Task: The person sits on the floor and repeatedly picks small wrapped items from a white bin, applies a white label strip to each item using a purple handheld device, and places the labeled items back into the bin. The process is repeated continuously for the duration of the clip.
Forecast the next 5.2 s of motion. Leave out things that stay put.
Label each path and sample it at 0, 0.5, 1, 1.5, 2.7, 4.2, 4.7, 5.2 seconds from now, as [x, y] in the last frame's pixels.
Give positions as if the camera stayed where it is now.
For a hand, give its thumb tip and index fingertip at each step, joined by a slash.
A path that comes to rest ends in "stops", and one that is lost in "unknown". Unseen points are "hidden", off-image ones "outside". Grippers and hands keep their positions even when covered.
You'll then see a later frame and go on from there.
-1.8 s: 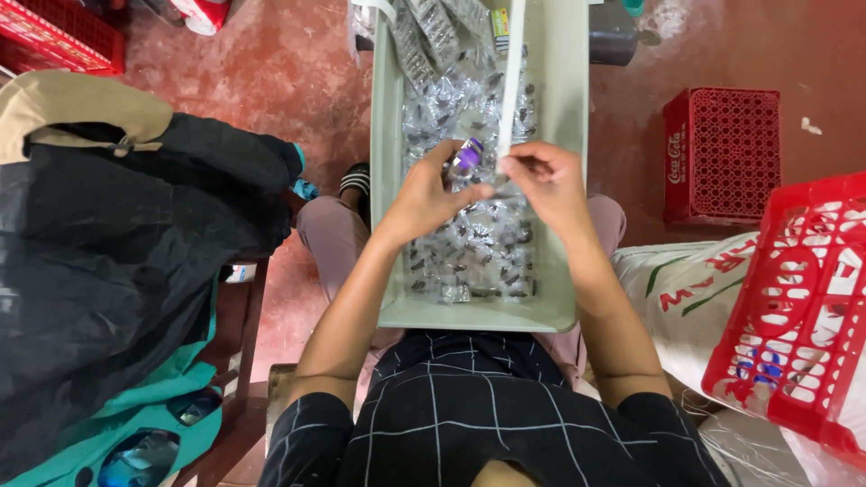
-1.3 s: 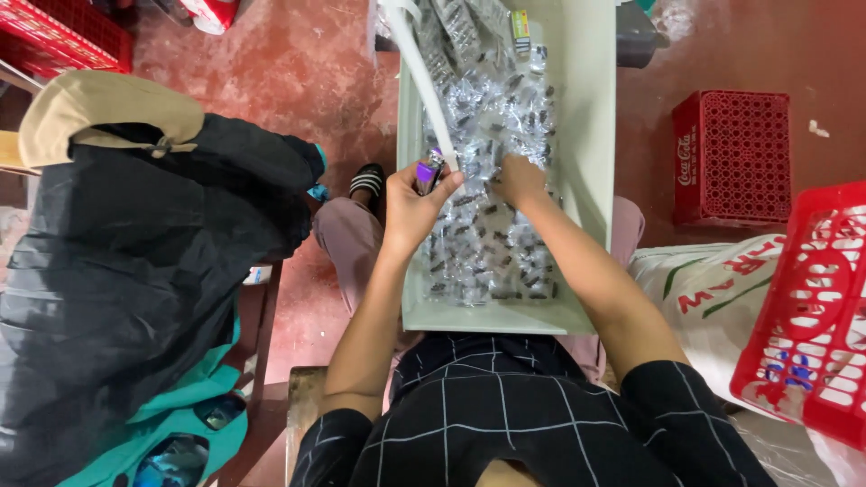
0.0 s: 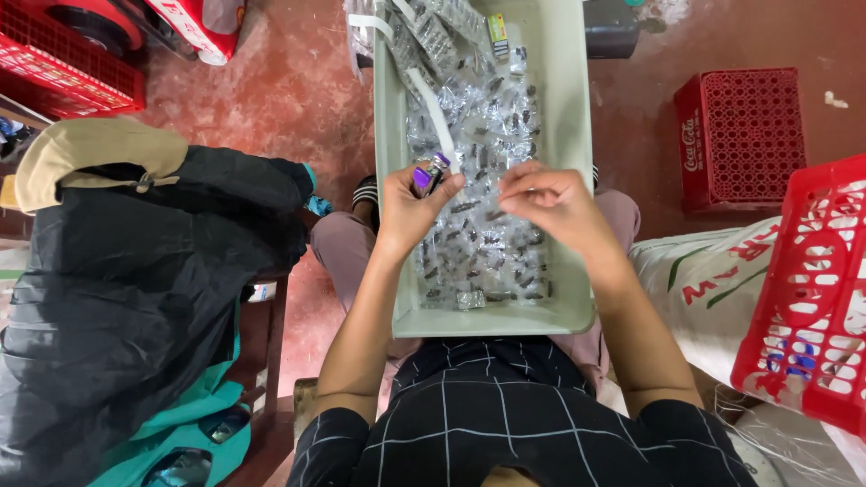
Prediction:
small purple stapler: [429, 174] [452, 180] [451, 176] [452, 171] [457, 191] [461, 187] [371, 173] [345, 199]
long white paper strip: [434, 115] [462, 141] [458, 130] [471, 136] [498, 139] [450, 121] [384, 130] [332, 116]
small clear packet with dark contents: [501, 211] [498, 196] [492, 200] [500, 192] [498, 199] [491, 182] [427, 182] [390, 203]
left hand: [464, 178]/[450, 185] [484, 191]/[467, 196] [484, 192]/[467, 193] [490, 190]/[476, 182] [471, 211]/[466, 170] [468, 199]/[459, 172] [414, 172]/[401, 170] [378, 190]/[371, 191]
right hand: [496, 202]/[497, 191] [479, 209]/[482, 179] [481, 224]/[487, 206] [486, 204]/[488, 201] [497, 202]/[502, 196] [482, 198]/[492, 173] [453, 160]/[458, 160] [467, 175]/[465, 171]

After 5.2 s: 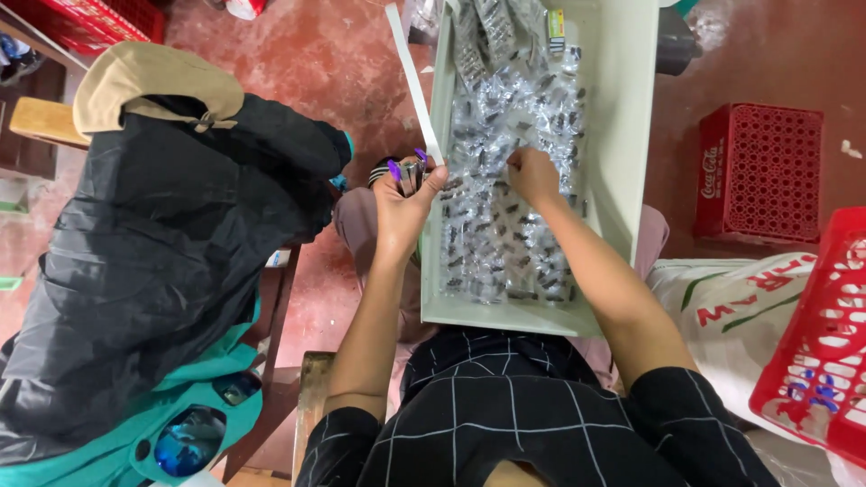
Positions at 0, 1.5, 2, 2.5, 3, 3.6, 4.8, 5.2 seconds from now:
small purple stapler: [409, 172] [482, 179] [504, 187] [510, 176] [513, 169] [501, 163] [524, 165] [511, 159]
long white paper strip: [413, 84] [507, 69] [560, 67] [597, 69] [535, 120] [537, 111] [534, 78] [554, 134]
small clear packet with dark contents: hidden [538, 173] [553, 174] [565, 167] [565, 195] [557, 187] [567, 173] [569, 183]
left hand: [445, 168]/[436, 168] [524, 177]/[511, 180] [540, 183]/[531, 177] [539, 180]/[536, 172] [556, 188]/[542, 190] [536, 177]/[529, 177] [563, 173]/[540, 181] [548, 169]/[535, 177]
right hand: [510, 169]/[509, 164] [540, 157]/[541, 149] [555, 171]/[559, 160] [582, 165]/[585, 161] [562, 187]/[569, 176] [544, 207]/[549, 182] [556, 194]/[557, 191] [562, 187]/[561, 182]

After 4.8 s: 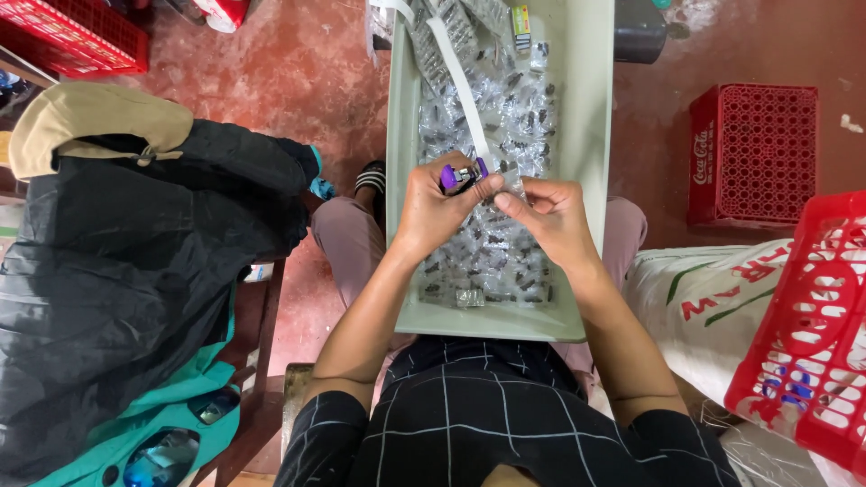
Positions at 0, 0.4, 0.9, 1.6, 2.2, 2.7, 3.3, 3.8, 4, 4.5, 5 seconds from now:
small purple stapler: [461, 176] [446, 171] [448, 173] [462, 170] [480, 206] [484, 207] [480, 200] [386, 176] [363, 185] [382, 203] [412, 205]
long white paper strip: [461, 88] [489, 143] [483, 133] [498, 142] [494, 108] [478, 93] [475, 93] [407, 98] [347, 102] [380, 109] [433, 97]
small clear packet with dark contents: [507, 181] [508, 191] [509, 190] [515, 193] [522, 201] [522, 202] [511, 195] [442, 187] [426, 208] hidden hidden
small clear packet with dark contents: hidden hidden hidden hidden hidden hidden hidden hidden hidden [496, 171] [471, 197]
left hand: [500, 183]/[479, 191] [483, 179]/[472, 188] [485, 179]/[473, 189] [488, 190]/[477, 155] [496, 228]/[497, 186] [500, 224]/[498, 195] [490, 211]/[485, 182] [435, 172]/[425, 169] [401, 171]/[399, 169] [423, 198]/[405, 208] [461, 203]/[440, 217]
right hand: [500, 202]/[501, 199] [504, 195]/[503, 190] [506, 196]/[505, 191] [513, 199]/[511, 197] [513, 209]/[516, 203] [508, 213]/[510, 208] [491, 209]/[502, 175] [465, 166]/[468, 163] [471, 219]/[484, 189] [493, 172]/[484, 168] [468, 205]/[464, 181]

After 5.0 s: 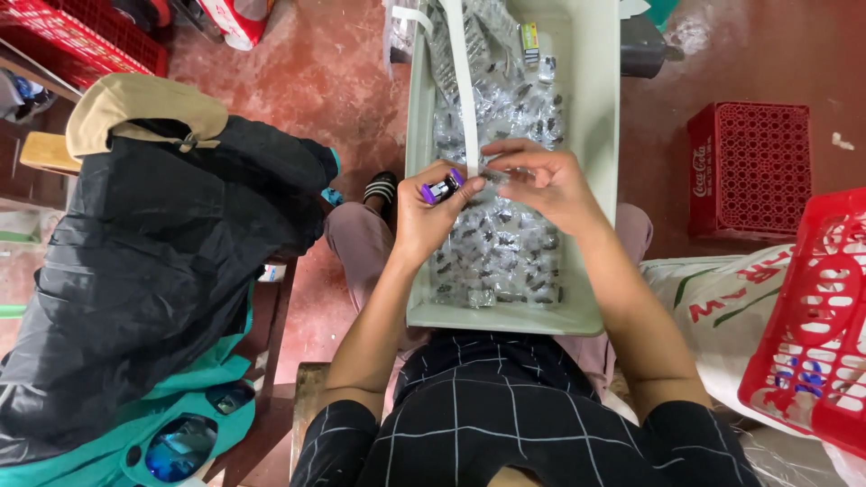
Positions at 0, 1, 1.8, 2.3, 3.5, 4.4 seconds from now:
small purple stapler: [441, 187] [477, 173] [458, 162] [480, 170] [477, 170] [483, 177]
long white paper strip: [464, 84] [477, 95] [501, 111] [504, 66] [485, 86] [500, 81]
small clear packet with dark contents: [497, 179] [529, 188] [522, 180] [520, 185] [522, 187] [530, 185]
left hand: [488, 185]/[467, 198] [520, 180]/[493, 197] [503, 163]/[491, 152] [516, 163]/[506, 166] [526, 173]/[501, 184] [528, 178]/[514, 182]
right hand: [494, 185]/[490, 164] [531, 189]/[534, 179] [510, 203]/[522, 173] [514, 193]/[520, 179] [511, 211]/[515, 195] [520, 196]/[523, 195]

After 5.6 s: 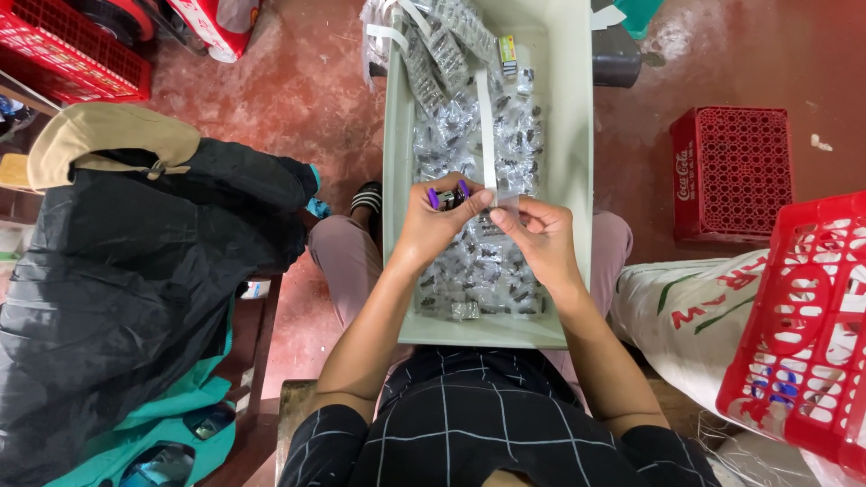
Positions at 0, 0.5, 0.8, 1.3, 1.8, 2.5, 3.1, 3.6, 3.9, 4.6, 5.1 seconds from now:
small purple stapler: [448, 196] [439, 194] [436, 196] [445, 190] [466, 214] [473, 215] hidden hidden hidden hidden [353, 313]
long white paper strip: [487, 129] [492, 137] [494, 139] [494, 135] [471, 101] [465, 105] [509, 118] [513, 124] [512, 123] [521, 120] [494, 107]
small clear packet with dark contents: [503, 208] [501, 207] [503, 207] [500, 205] [503, 211] [508, 214] [520, 191] [529, 188] [529, 193] [537, 190] [511, 206]
left hand: [496, 193]/[490, 192] [484, 189]/[477, 195] [483, 185]/[476, 193] [473, 203]/[467, 175] [479, 235]/[479, 197] [488, 229]/[487, 204] [447, 217]/[433, 227] [515, 218]/[504, 213] [441, 216]/[436, 209] [485, 250]/[477, 230] [427, 253]/[410, 226]
right hand: [489, 211]/[491, 204] [498, 211]/[498, 204] [500, 211]/[502, 202] [498, 209]/[500, 200] [494, 219]/[496, 212] [488, 222]/[495, 201] [507, 186]/[517, 172] [510, 186]/[518, 172] [515, 190]/[520, 177] [519, 188]/[524, 174] [499, 204]/[504, 195]

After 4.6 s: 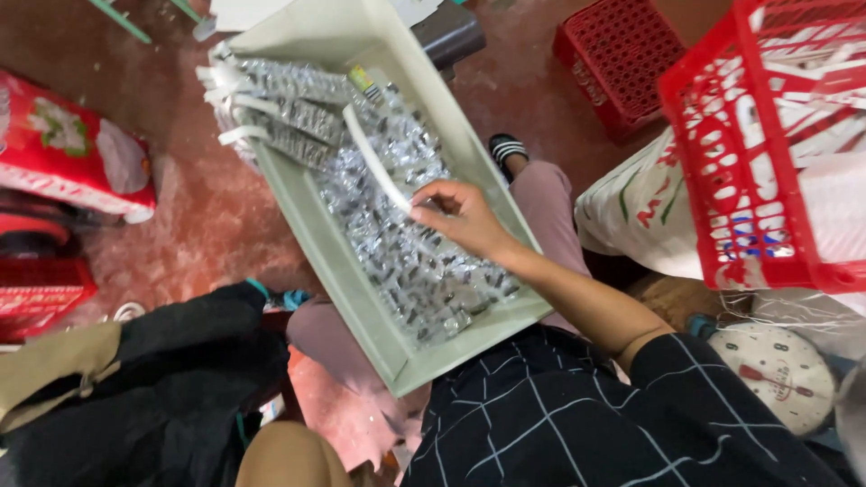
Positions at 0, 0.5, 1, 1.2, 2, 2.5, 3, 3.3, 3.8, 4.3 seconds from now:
small purple stapler: hidden [319, 425] [343, 334] [298, 375] [312, 370] [316, 352] [340, 289] [342, 285] [346, 275] [342, 284]
long white paper strip: [372, 162] [344, 164] [286, 234] [201, 305] [254, 295] [254, 268] [319, 156] [302, 171] [311, 159] [320, 159]
small clear packet with dark contents: [425, 211] [413, 236] [381, 304] [335, 345] [346, 352] hidden hidden hidden hidden hidden
small clear packet with dark contents: hidden hidden hidden hidden hidden [365, 188] [409, 232] [393, 219] [383, 231] [379, 249]
left hand: [409, 292]/[391, 280] [358, 327]/[327, 315] [366, 309]/[356, 321] [328, 334]/[319, 351] [333, 337]/[327, 341] [341, 317]/[335, 323] [377, 265]/[367, 269] [374, 259]/[367, 263] [372, 253]/[362, 254] [377, 258]/[362, 253]
right hand: [408, 219]/[407, 203] [402, 241]/[402, 230] [392, 293]/[387, 279] [396, 220]/[387, 205] [381, 203]/[382, 203] [366, 192]/[352, 175] [397, 237]/[368, 226] [401, 203]/[394, 184] [393, 219]/[388, 198] [377, 248]/[376, 236]

